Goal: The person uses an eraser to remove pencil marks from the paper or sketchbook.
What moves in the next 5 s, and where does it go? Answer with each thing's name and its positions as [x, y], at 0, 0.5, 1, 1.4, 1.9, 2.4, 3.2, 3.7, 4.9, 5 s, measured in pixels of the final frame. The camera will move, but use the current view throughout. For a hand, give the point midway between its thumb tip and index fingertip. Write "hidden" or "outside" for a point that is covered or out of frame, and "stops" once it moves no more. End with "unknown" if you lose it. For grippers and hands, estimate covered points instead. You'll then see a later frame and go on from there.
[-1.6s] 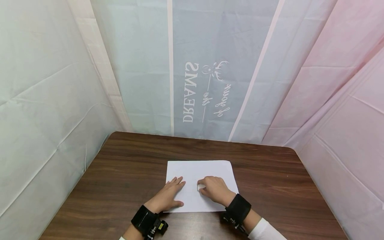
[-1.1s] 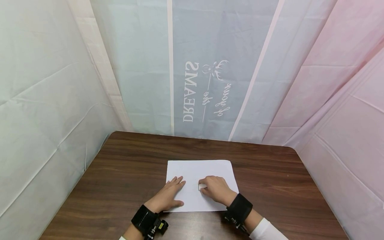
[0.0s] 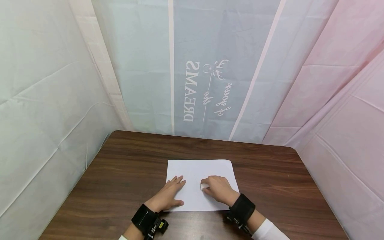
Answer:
white eraser: [205, 186] [205, 186] [207, 186] [207, 186] [208, 187] [210, 186] [211, 187] stops
right hand: [205, 189] [206, 190] [207, 190] [208, 189] [209, 190] [211, 190] [212, 189] stops

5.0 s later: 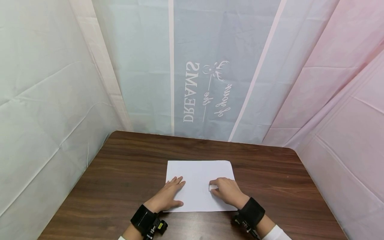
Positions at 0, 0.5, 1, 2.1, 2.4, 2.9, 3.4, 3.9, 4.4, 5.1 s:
white eraser: [213, 187] [213, 187] [202, 187] [197, 189] [197, 189] [197, 189] [198, 189] [199, 189] [201, 189] [203, 189]
right hand: [214, 190] [212, 190] [202, 189] [196, 191] [197, 191] [198, 192] [199, 191] [200, 191] [202, 192] [204, 193]

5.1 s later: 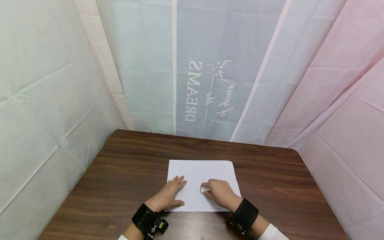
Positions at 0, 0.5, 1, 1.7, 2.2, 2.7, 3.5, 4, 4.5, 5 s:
white eraser: [205, 189] [206, 190] [207, 190] [209, 190] [210, 191] [210, 191] [212, 191] stops
right hand: [205, 193] [207, 193] [208, 193] [210, 194] [211, 194] [211, 194] [213, 195] stops

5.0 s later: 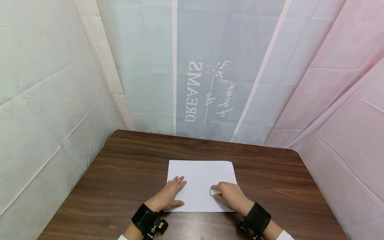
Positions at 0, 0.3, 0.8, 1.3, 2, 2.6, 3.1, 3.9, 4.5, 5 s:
white eraser: [215, 192] [215, 192] [217, 192] [217, 192] [213, 187] [203, 177] [196, 174] stops
right hand: [216, 195] [216, 196] [218, 196] [218, 195] [214, 189] [203, 179] [196, 175] [196, 176] [198, 176] [200, 176]

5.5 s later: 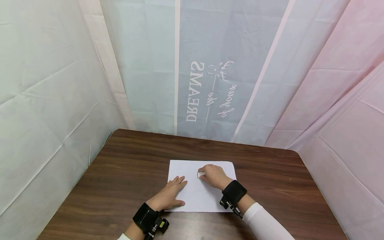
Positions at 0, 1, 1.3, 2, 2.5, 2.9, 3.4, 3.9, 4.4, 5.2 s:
white eraser: [201, 175] [203, 175] [203, 174] [205, 175] [206, 175] [207, 175] [208, 176] [210, 175] [211, 176] [213, 176]
right hand: [202, 177] [204, 177] [204, 177] [206, 177] [207, 177] [208, 178] [209, 178] [210, 178] [212, 179] [215, 179]

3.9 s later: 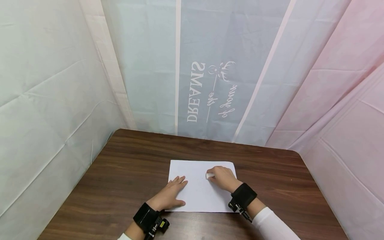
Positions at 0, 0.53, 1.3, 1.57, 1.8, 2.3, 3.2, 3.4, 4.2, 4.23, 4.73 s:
white eraser: [210, 175] [211, 176] [214, 176] [214, 176] [215, 176] [216, 176] [215, 176] [211, 175] [194, 174] stops
right hand: [211, 178] [212, 179] [215, 179] [216, 179] [216, 179] [218, 179] [215, 179] [211, 178] [194, 175] stops

